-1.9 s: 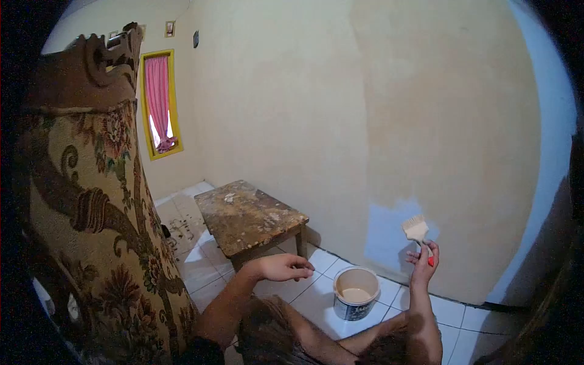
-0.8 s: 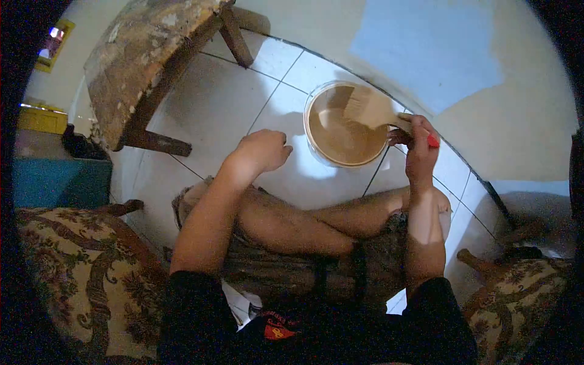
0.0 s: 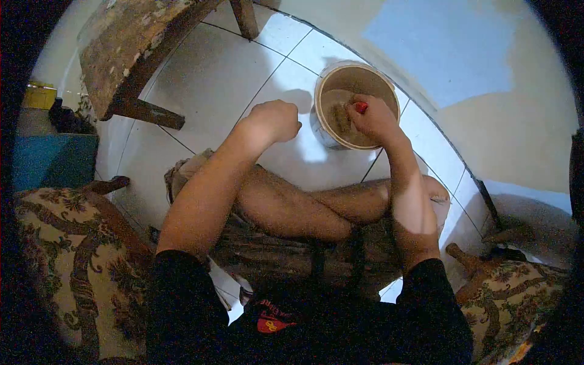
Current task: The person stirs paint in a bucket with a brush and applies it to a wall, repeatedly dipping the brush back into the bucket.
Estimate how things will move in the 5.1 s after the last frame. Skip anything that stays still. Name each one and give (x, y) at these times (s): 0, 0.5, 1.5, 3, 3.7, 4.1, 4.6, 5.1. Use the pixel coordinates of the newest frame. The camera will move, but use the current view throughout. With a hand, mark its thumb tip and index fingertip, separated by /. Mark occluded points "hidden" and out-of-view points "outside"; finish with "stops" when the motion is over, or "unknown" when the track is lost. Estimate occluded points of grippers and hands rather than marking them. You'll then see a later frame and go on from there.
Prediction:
paintbrush with red-tipped handle: (349, 113) (373, 108) (350, 104) (381, 121) (390, 125) (401, 131) (406, 128) (414, 118)
right hand: (347, 110)/(350, 106) (383, 105)/(381, 107) (351, 109)/(356, 106) (385, 119)/(386, 124) (393, 120)/(396, 130) (399, 127)/(400, 129) (412, 123)/(406, 130) (424, 115)/(418, 117)

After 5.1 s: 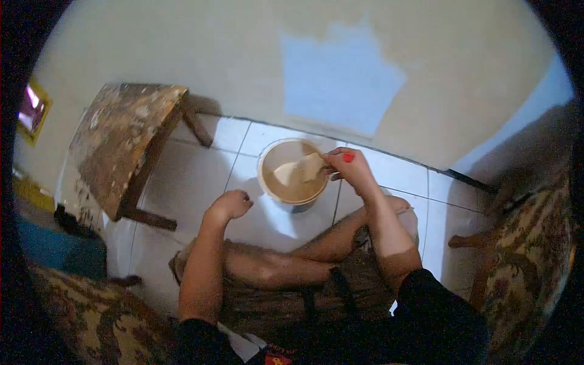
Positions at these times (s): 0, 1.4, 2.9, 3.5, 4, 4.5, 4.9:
paintbrush with red-tipped handle: (322, 162) (325, 173) (365, 130) (388, 97) (403, 65) (374, 123) (392, 75)
right hand: (327, 156)/(327, 160) (342, 165)/(335, 166) (383, 134)/(378, 131) (388, 123)/(385, 106) (407, 81)/(406, 70) (377, 139)/(374, 130) (396, 91)/(394, 84)

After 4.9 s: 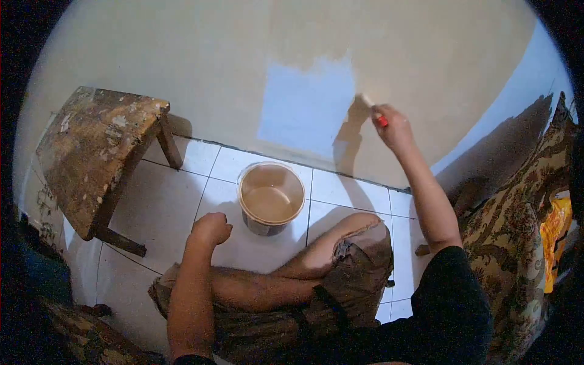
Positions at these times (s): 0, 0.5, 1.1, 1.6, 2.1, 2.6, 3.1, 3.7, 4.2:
paintbrush with red-tipped handle: (372, 107) (334, 168) (344, 150) (353, 140) (329, 175) (329, 168) (325, 173) (331, 166) (332, 165)
right hand: (375, 121)/(373, 115) (335, 178)/(332, 172) (344, 167)/(341, 159) (349, 158)/(347, 150) (329, 192)/(328, 185) (329, 183)/(329, 172) (327, 185)/(327, 176) (328, 181)/(329, 173) (332, 177)/(331, 169)

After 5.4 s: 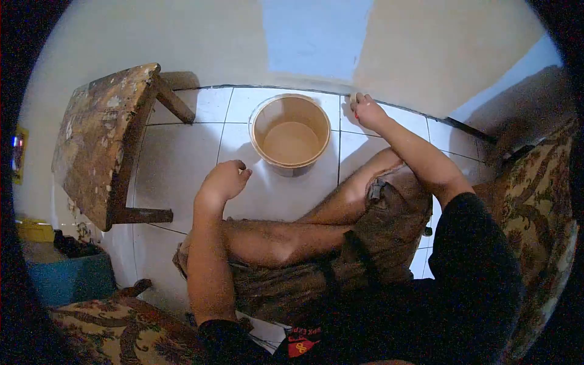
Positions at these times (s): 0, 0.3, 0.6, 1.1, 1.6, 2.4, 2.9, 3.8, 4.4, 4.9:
paintbrush with red-tipped handle: (355, 103) (355, 94) (373, 67) (408, 26) outside (393, 15) (357, 77) (382, 22) (375, 32) (349, 80)
right hand: (357, 114)/(356, 109) (357, 107)/(357, 101) (376, 77)/(370, 67) (407, 52)/(404, 41) (444, 3)/outside (395, 38)/(387, 25) (360, 95)/(356, 87) (381, 45)/(373, 30) (379, 51)/(374, 42) (349, 100)/(349, 94)

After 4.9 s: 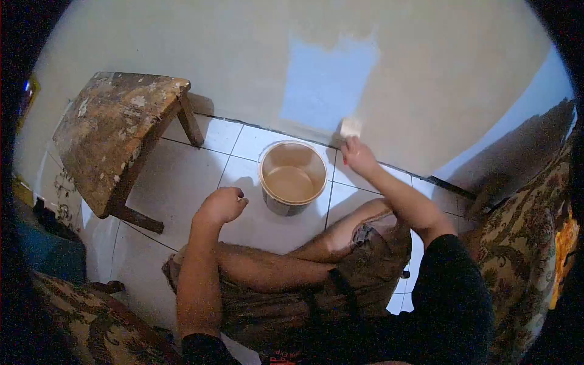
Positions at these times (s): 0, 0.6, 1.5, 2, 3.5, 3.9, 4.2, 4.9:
paintbrush with red-tipped handle: (349, 137) (352, 135) (355, 125) (384, 77) (403, 70) (364, 136) (428, 78) (437, 89)
right hand: (347, 154)/(347, 148) (355, 149)/(350, 142) (357, 136)/(355, 130) (380, 94)/(379, 86) (395, 93)/(395, 83) (363, 146)/(364, 138) (420, 100)/(420, 89) (425, 112)/(428, 102)

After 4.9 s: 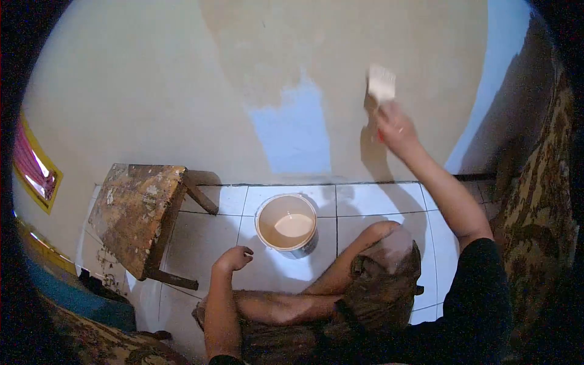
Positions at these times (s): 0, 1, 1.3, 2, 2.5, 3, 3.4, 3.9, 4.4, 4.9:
paintbrush with red-tipped handle: (381, 98) (348, 150) (339, 152) (341, 147) (330, 170) (331, 202) (307, 194) (281, 227) (281, 225) (290, 227)
left hand: (251, 259)/(251, 255) (252, 261)/(251, 257) (251, 259)/(250, 255) (249, 255)/(247, 251) (245, 256)/(247, 253) (240, 238)/(239, 239) (253, 252)/(247, 254) (252, 250)/(248, 251) stops
right hand: (380, 126)/(377, 116) (341, 173)/(345, 168) (341, 174)/(337, 165) (345, 163)/(338, 155) (336, 180)/(330, 173) (335, 186)/(337, 192) (317, 183)/(316, 186) (274, 226)/(286, 225) (277, 228)/(285, 224) (287, 234)/(291, 229)

